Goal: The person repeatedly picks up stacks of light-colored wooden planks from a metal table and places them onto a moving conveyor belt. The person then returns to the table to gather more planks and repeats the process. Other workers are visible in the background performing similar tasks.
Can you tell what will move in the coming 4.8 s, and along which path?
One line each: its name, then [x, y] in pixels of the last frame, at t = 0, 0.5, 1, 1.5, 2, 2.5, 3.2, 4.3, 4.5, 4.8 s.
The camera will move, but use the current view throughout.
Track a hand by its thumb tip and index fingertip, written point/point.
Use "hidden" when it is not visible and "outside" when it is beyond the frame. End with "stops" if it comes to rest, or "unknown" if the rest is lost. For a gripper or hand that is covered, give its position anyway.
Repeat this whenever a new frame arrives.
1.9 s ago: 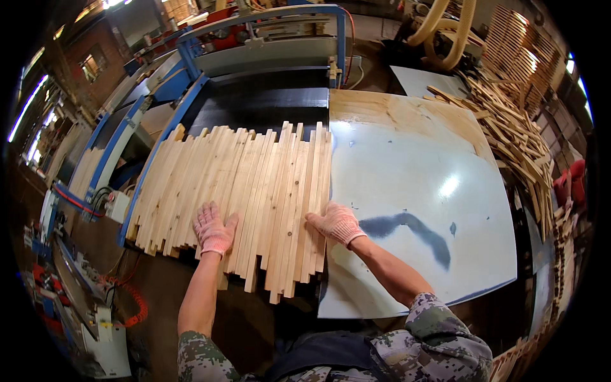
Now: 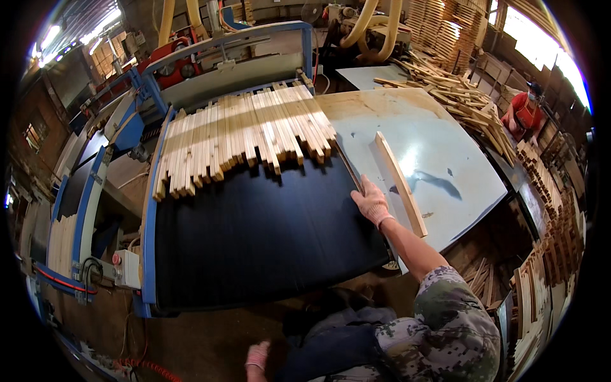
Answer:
left hand: [268, 341]/[268, 342] [293, 337]/[291, 338] [316, 303]/[309, 304] [349, 312]/[341, 319] [395, 267]/[389, 268] [435, 242]/[432, 242] [450, 227]/[444, 226] [483, 182]/[480, 184] [504, 175]/[501, 178] [513, 173]/[509, 173]
right hand: [354, 190]/[365, 174] [357, 300]/[354, 293] [412, 323]/[411, 326] [435, 328]/[434, 332] [436, 310]/[431, 315] [455, 293]/[448, 298] [483, 252]/[480, 258] [510, 223]/[511, 224] [515, 209]/[515, 210] [519, 204]/[517, 204]

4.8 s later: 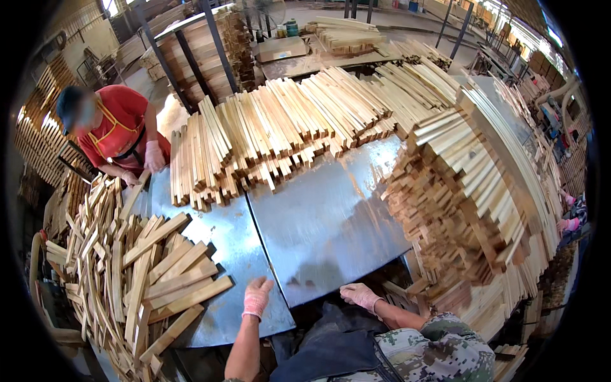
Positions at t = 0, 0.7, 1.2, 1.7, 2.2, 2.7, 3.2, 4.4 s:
small bundle of wooden planks: [214, 134] [214, 125] [215, 127] [230, 140] [240, 156] [242, 143] [240, 135] [492, 205]
single light wooden plank: hidden hidden [265, 127] [275, 153] [306, 178] [252, 142] [250, 135] [483, 217]
left hand: [269, 282]/[263, 278] [233, 147]/[207, 143] [229, 154]/[214, 148] [245, 178]/[227, 164] [258, 196]/[237, 187] [266, 183]/[242, 177] [251, 168]/[236, 159] [451, 152]/[483, 140]
right hand: [342, 292]/[340, 293] [333, 251]/[334, 256] [273, 166]/[278, 151] [292, 196]/[293, 180] [341, 215]/[340, 215] [270, 190]/[271, 180] [296, 229]/[297, 219] [354, 256]/[355, 249]

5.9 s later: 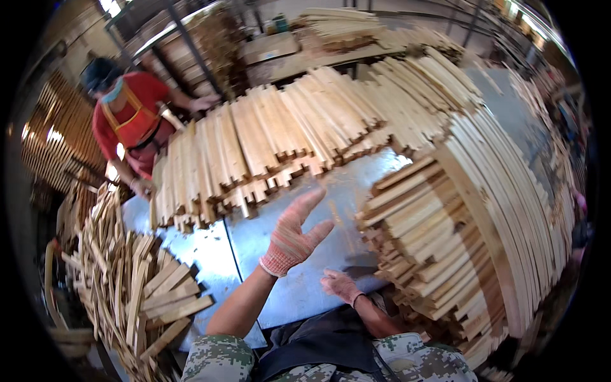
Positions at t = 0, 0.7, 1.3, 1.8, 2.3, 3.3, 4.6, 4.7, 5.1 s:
wide stack of light wooden planks: [272, 124] [272, 124] [272, 124] [272, 124] [277, 137] [278, 137] [303, 212] [303, 215] [296, 241]
left hand: [332, 231]/[322, 197] [286, 315]/[284, 312] [274, 313]/[279, 316] [257, 274]/[251, 268] [258, 193]/[231, 172] [253, 171]/[232, 170] [263, 235]/[258, 239] [262, 239]/[258, 243] [254, 289]/[249, 289]
right hand: [323, 281]/[322, 275] [302, 291]/[305, 291] [308, 297]/[316, 294] [310, 194]/[331, 177] [324, 168]/[347, 150] [319, 166]/[330, 148] [327, 188]/[330, 200] [327, 191]/[329, 202] [318, 224]/[321, 230]

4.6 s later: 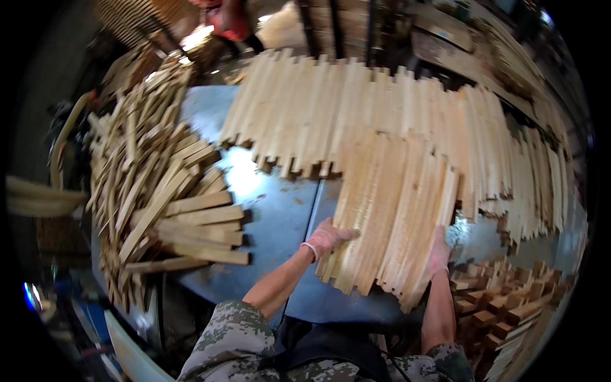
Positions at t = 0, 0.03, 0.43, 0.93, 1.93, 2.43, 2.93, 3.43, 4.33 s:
wide stack of light wooden planks: [391, 215] [389, 219] [347, 254] [306, 298] [310, 298] [257, 313] [203, 355] [210, 345] [225, 316]
left hand: [358, 231]/[343, 225] [355, 235]/[340, 228] [313, 283]/[300, 270] [278, 317]/[271, 308] [280, 312]/[268, 288] [237, 354]/[219, 331] [218, 377]/[207, 372] [218, 366]/[208, 362] [235, 331]/[239, 335]
right hand: [442, 225]/[430, 231] [440, 228]/[428, 234] [412, 253]/[403, 253] [364, 300]/[363, 299] [365, 290]/[369, 288] [312, 291]/[320, 286] [206, 326]/[221, 319] [224, 317]/[240, 310] [235, 301]/[240, 287]

